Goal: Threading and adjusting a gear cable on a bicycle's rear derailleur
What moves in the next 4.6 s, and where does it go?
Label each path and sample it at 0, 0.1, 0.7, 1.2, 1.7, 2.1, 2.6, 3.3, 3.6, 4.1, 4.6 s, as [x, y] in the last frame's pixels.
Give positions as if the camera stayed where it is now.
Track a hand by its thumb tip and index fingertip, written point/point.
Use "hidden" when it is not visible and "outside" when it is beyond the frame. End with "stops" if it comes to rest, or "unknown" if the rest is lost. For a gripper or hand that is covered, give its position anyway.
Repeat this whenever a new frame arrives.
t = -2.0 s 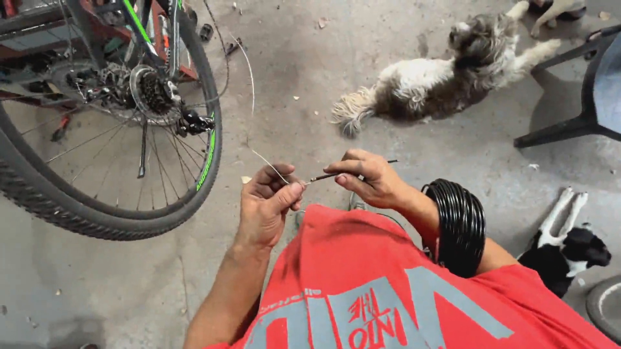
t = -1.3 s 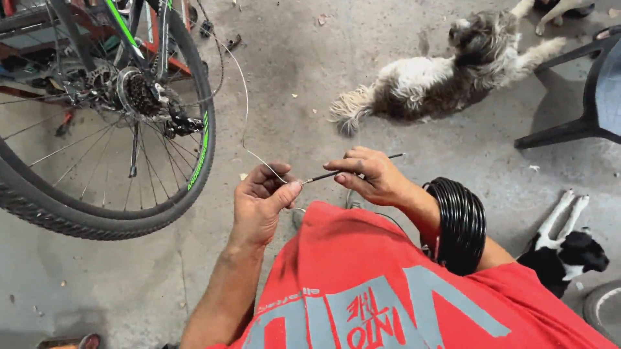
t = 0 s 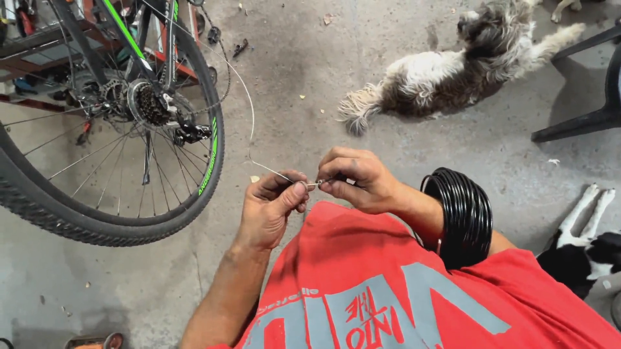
thin silver gear cable: [252, 118] [253, 119] [255, 128] [247, 119] [247, 124] [245, 122] [245, 120] [213, 108] [211, 111] [215, 110] [219, 114]
short black cable housing: [338, 179] [336, 179] [339, 180] [343, 178] [343, 183] [346, 174] [335, 188] [325, 189] [317, 185] stops
left hand: [304, 186]/[302, 180] [303, 186]/[302, 180] [305, 190]/[302, 184] [295, 189]/[295, 184] [303, 193]/[301, 187] [297, 192]/[296, 187] [291, 192]/[290, 184] [264, 194]/[262, 184] [263, 199]/[261, 191] stops
right hand: [320, 184]/[320, 184] [321, 184]/[319, 183] [321, 190]/[321, 190] [323, 199]/[319, 177] [318, 190]/[321, 197] [325, 183]/[318, 182] [312, 196]/[310, 191] [306, 191]/[293, 183] [295, 194]/[283, 185] [288, 197]/[276, 186] [291, 197]/[286, 191]

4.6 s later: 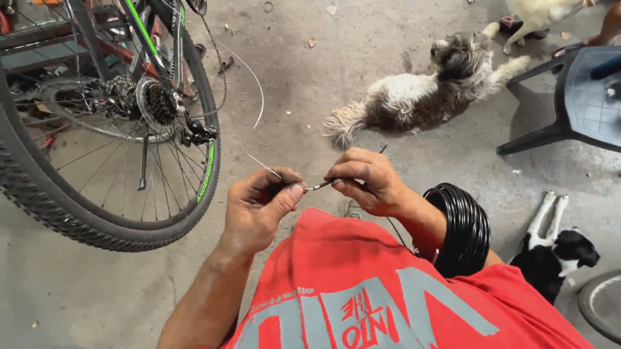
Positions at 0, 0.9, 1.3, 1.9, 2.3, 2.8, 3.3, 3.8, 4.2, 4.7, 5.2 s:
thin silver gear cable: [262, 102] [239, 131] [239, 126] [258, 111] [257, 109] [213, 114] [210, 109] [214, 113] [203, 119] [196, 114] [188, 103]
short black cable housing: [356, 170] [359, 191] [359, 194] [352, 195] [338, 190] [332, 182] [332, 177] [329, 181] [327, 178] [318, 176] [315, 183]
left hand: [300, 188]/[296, 181] [298, 180]/[310, 182] [288, 181]/[298, 183] [272, 171]/[289, 173] [283, 165]/[299, 175] [284, 155]/[282, 151] [293, 161]/[284, 157] [285, 162]/[284, 161] [279, 158]/[280, 157] [282, 159]/[282, 160] [254, 150]/[263, 152]
right hand: [334, 182]/[325, 177] [328, 189]/[322, 189] [326, 189]/[320, 186] [314, 187]/[309, 184] [304, 182]/[299, 190] [305, 176]/[299, 185] [304, 169]/[299, 181] [298, 172]/[297, 182] [289, 170]/[288, 170] [284, 169]/[281, 181] [277, 166]/[273, 175]

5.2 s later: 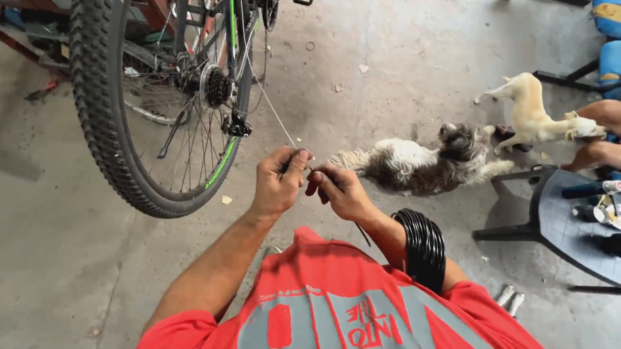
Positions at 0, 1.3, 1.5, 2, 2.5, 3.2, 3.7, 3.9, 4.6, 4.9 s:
thin silver gear cable: [263, 92] [246, 86] [224, 90] [220, 74] [228, 54] [197, 30] [195, 31] [191, 35] [190, 13] [196, 6]
short black cable housing: [343, 199] [307, 180] [297, 177] [279, 174] [285, 142] [288, 114] [278, 111] [275, 108] [272, 101] [279, 95]
left hand: [302, 152]/[308, 157] [273, 141]/[274, 145] [261, 139]/[262, 155] [242, 127]/[246, 136] [249, 102]/[252, 114] [257, 86]/[260, 96] [253, 79]/[255, 97] [236, 77]/[236, 99] [230, 72]/[224, 95] [239, 69]/[232, 92]
right hand: [315, 174]/[307, 181] [285, 157]/[279, 154] [276, 157]/[270, 155] [263, 147]/[261, 146] [260, 127]/[258, 128] [259, 107]/[257, 111] [249, 105]/[248, 111] [247, 105]/[246, 111] [245, 106]/[246, 100] [254, 90]/[253, 95]

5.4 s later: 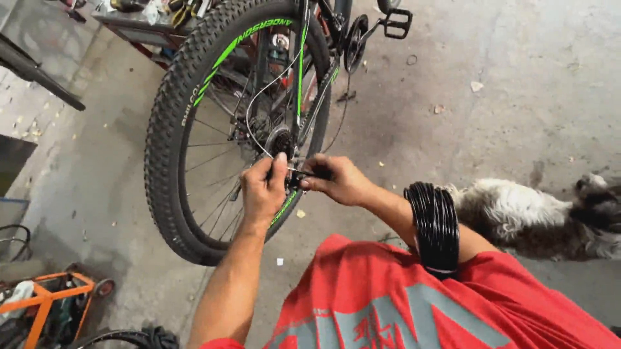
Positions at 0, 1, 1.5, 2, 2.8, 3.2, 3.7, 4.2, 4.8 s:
thin silver gear cable: [248, 111] [251, 103] [251, 106] [247, 106] [255, 107] [249, 106] [251, 104] [250, 98] [271, 111]
short black cable housing: [328, 179] [361, 175] [354, 181] [349, 185] [350, 198] [335, 177] [333, 198] [348, 176] [365, 162]
left hand: [282, 155]/[284, 177] [277, 156]/[286, 174] [282, 157]/[291, 175] [282, 155]/[290, 173] [282, 152]/[287, 166] [274, 146]/[284, 160] [276, 147]/[285, 161] [275, 147]/[282, 163] [300, 159]/[291, 162]
right hand: [301, 180]/[303, 173] [317, 174]/[321, 173] [314, 176]/[321, 184] [314, 171]/[317, 185] [318, 178]/[318, 191] [312, 173]/[312, 178] [314, 175]/[309, 196] [312, 174]/[314, 175] [324, 165]/[326, 162]

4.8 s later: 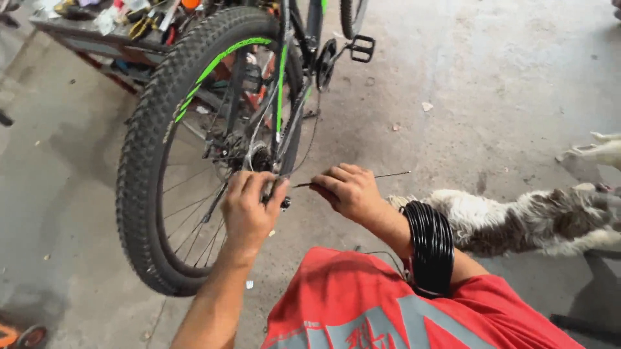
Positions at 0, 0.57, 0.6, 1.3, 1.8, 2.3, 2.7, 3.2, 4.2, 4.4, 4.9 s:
thin silver gear cable: [256, 131] [284, 107] [289, 106] [286, 134] [289, 132] [292, 119] [293, 109] [280, 117] [267, 113] [262, 120] [265, 112]
short black cable housing: [351, 179] [386, 166] [388, 163] [376, 170] [368, 180] [389, 163] [393, 137] [372, 176] [355, 171] [341, 176] [356, 156]
left hand: [287, 179]/[277, 182] [311, 185]/[304, 192] [313, 184]/[306, 190] [328, 177]/[318, 187] [331, 188]/[322, 195] [322, 183]/[319, 189] [311, 170]/[313, 181] [326, 187]/[321, 188] [292, 187]/[293, 184] [294, 189]/[295, 183] [288, 185]/[287, 180]
right hand: [311, 184]/[313, 181] [341, 176]/[341, 175] [343, 175]/[343, 173] [343, 179]/[341, 175] [340, 190]/[343, 190] [337, 183]/[340, 177] [334, 162]/[338, 158] [342, 182]/[344, 198] [313, 185]/[318, 190] [306, 184]/[316, 196] [303, 178]/[308, 175]

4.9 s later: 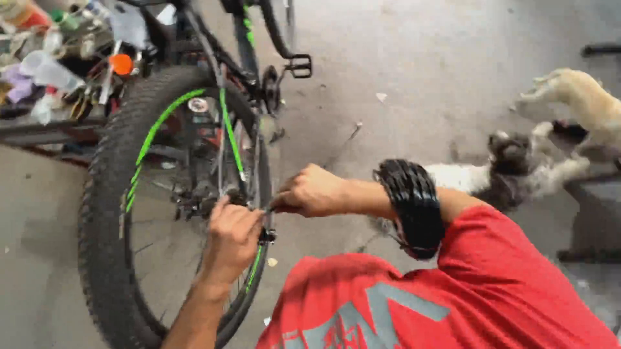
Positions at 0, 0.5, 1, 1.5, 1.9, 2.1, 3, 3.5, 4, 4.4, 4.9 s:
thin silver gear cable: [220, 160] [225, 162] [258, 169] [250, 154] [249, 159] [255, 162] [262, 168] [255, 171] [250, 170] stops
short black cable housing: [319, 174] [320, 173] [292, 201] [282, 244] [253, 236] [255, 228] [267, 232] [253, 230] [256, 221] [263, 234] [263, 226]
left hand: [264, 221]/[262, 217] [257, 213]/[256, 201] [271, 221]/[263, 213] [289, 299]/[290, 298] [241, 339]/[261, 339] [241, 343]/[256, 347] [235, 347]/[242, 336] [263, 336]/[274, 338] [274, 333]/[286, 343] [278, 328]/[289, 336] [278, 327]/[290, 337]
right hand: [276, 211]/[281, 206] [275, 205]/[272, 201] [278, 194]/[273, 193] [277, 206]/[277, 211] [246, 187]/[245, 192] [247, 183]/[247, 187] [259, 261]/[256, 257] [242, 203]/[243, 194] [252, 182]/[245, 156] [256, 203]/[249, 183] [256, 196]/[249, 177]

